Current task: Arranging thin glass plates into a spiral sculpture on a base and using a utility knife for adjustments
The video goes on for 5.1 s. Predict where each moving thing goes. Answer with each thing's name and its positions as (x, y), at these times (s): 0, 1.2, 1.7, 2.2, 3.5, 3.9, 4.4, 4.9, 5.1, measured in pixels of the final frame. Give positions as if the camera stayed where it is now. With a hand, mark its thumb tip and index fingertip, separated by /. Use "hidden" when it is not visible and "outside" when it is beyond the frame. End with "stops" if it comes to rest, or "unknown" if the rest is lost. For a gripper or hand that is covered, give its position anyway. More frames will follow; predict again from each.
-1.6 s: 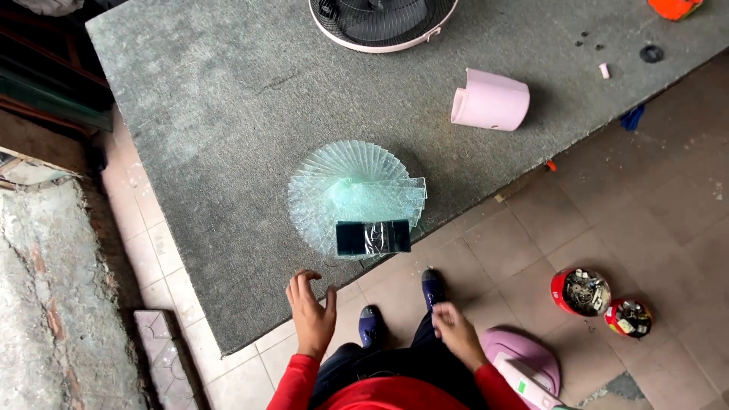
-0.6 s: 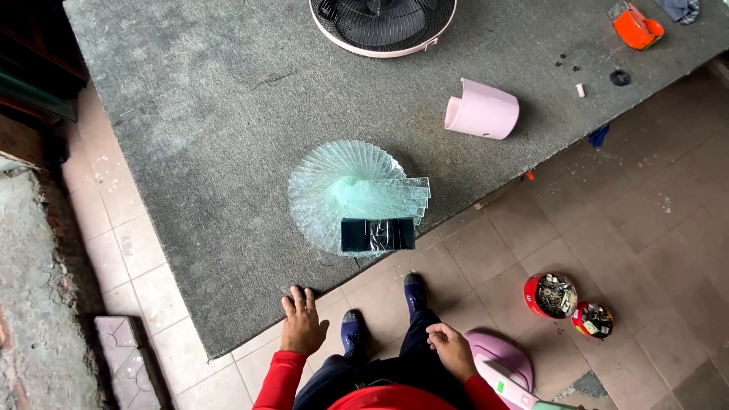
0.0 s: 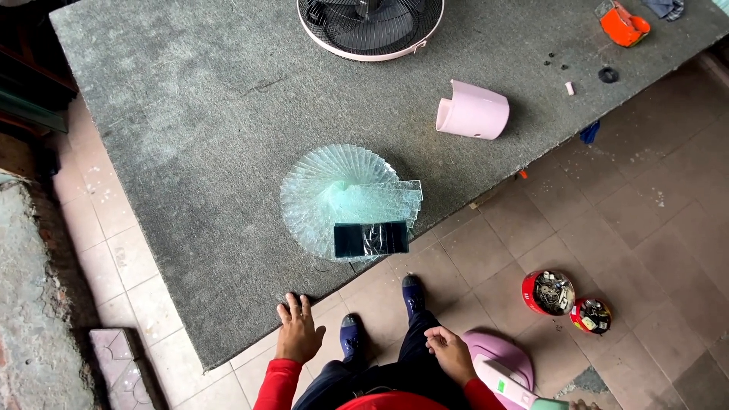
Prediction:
left hand: (324, 327)/(303, 294) (323, 325)/(303, 294) (323, 325)/(303, 294) (322, 324)/(303, 294) (282, 293)/(262, 280) (277, 290)/(260, 276) (279, 285)/(263, 270) (318, 287)/(272, 263) (321, 315)/(299, 284)
right hand: (431, 339)/(424, 338) (430, 337)/(425, 338) (431, 337)/(424, 337) (431, 338)/(425, 339) (459, 238)/(457, 245) (418, 160)/(419, 155) (418, 160)/(419, 154) (433, 204)/(431, 192) (429, 263)/(428, 247)

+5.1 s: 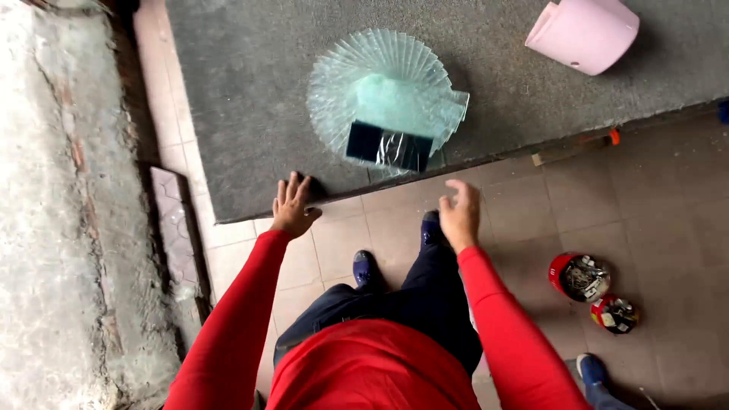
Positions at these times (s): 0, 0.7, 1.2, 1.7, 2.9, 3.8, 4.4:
taped stack of dark glass plates: (388, 148) (388, 148) (379, 149) (382, 149) (261, 112) stops
left hand: (320, 214)/(307, 179) (276, 286)/(278, 276) (377, 192)/(384, 138) (374, 173)/(384, 127) (314, 115)/(317, 112) (332, 90)/(328, 96) (323, 76)/(322, 83)
right hand: (442, 200)/(446, 181) (379, 209)/(394, 175) (432, 144)/(429, 134) (423, 125)/(420, 121) (430, 111)/(431, 107) (450, 105)/(449, 112) (437, 77)/(440, 92)

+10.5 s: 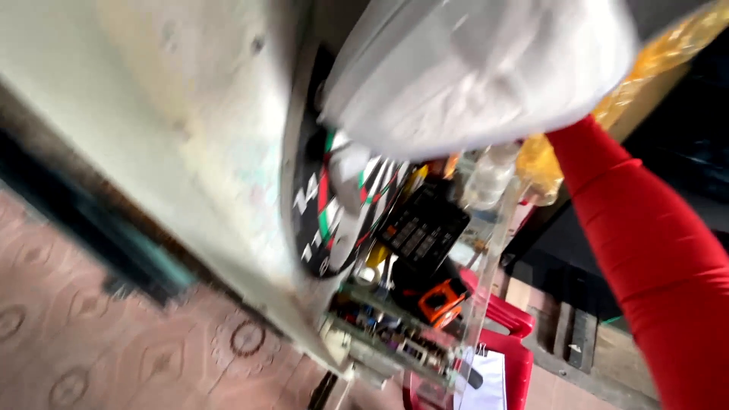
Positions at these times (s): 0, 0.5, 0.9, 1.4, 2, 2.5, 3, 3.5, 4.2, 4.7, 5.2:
right hand: (473, 58)/(482, 38) (693, 296)/(672, 312) outside outside unknown

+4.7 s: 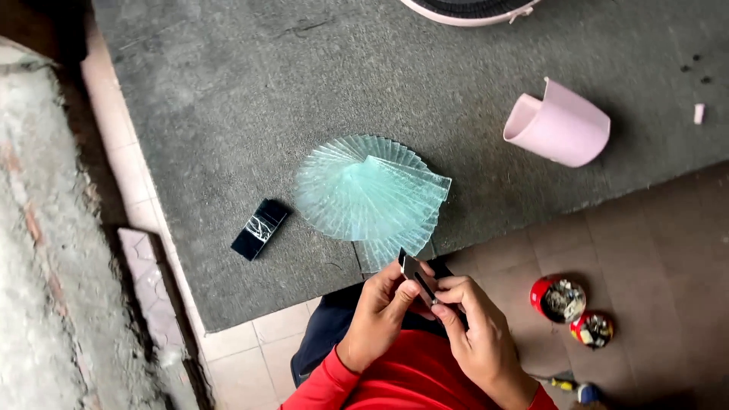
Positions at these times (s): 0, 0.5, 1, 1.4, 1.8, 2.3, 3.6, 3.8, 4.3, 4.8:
spiral glass plate sculpture: (374, 196) (374, 196) (374, 196) (374, 196) (374, 195) (372, 201) (370, 211) stops
silver utility knife: (420, 284) (394, 328) (403, 305) (480, 229) (451, 218) (468, 240) (445, 295) (445, 297) (449, 292) (451, 290)
left hand: (417, 281)/(433, 278) (393, 320)/(408, 319) (414, 324)/(406, 326) (304, 147)/(301, 139) (372, 156)/(375, 155) (391, 230)/(377, 177) (401, 256)/(380, 219) (402, 258)/(380, 221) (416, 248)/(409, 225) (414, 251)/(405, 229)
right hand: (441, 305)/(443, 304) (407, 344)/(405, 330) (409, 334)/(416, 321) (440, 232)/(453, 242) (415, 210)/(441, 215) (434, 234)/(458, 239) (430, 301)/(448, 293) (435, 305)/(451, 296) (439, 299)/(454, 287) (444, 299)/(459, 287)

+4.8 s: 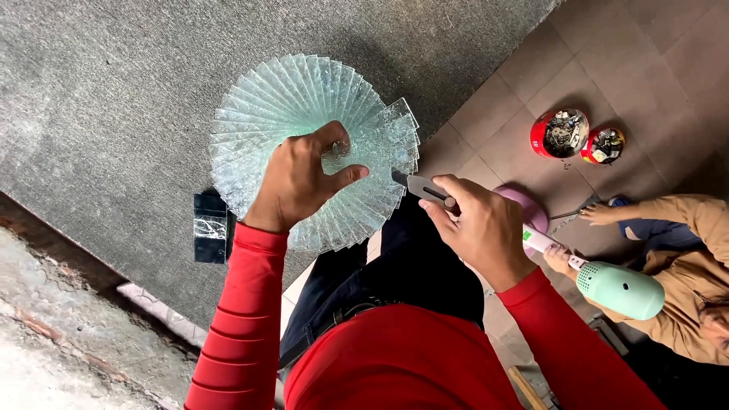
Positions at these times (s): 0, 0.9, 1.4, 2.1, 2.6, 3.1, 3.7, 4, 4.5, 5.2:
spiral glass plate sculpture: (312, 151) (320, 147) (325, 143) (329, 144) stops
silver utility knife: (431, 192) (428, 159) (423, 164) (425, 165) (422, 165) (425, 151) (424, 156) (421, 154) (420, 147) (418, 149)
left hand: (366, 172)/(344, 151) (410, 138)/(402, 125) (406, 134)/(404, 124) (402, 123)/(405, 123) (402, 122)/(405, 122) (401, 121)/(403, 120) (400, 118)/(403, 122) (399, 116)/(405, 119) (408, 113)/(401, 123) (408, 109)/(399, 121)
right hand: (427, 206)/(437, 185) (399, 169)/(403, 160) (399, 167)/(399, 167) (400, 167)/(401, 170) (398, 168)/(400, 170) (405, 145)/(402, 165) (405, 149)/(400, 166) (404, 147)/(399, 165) (404, 139)/(406, 171) (403, 141)/(401, 169)

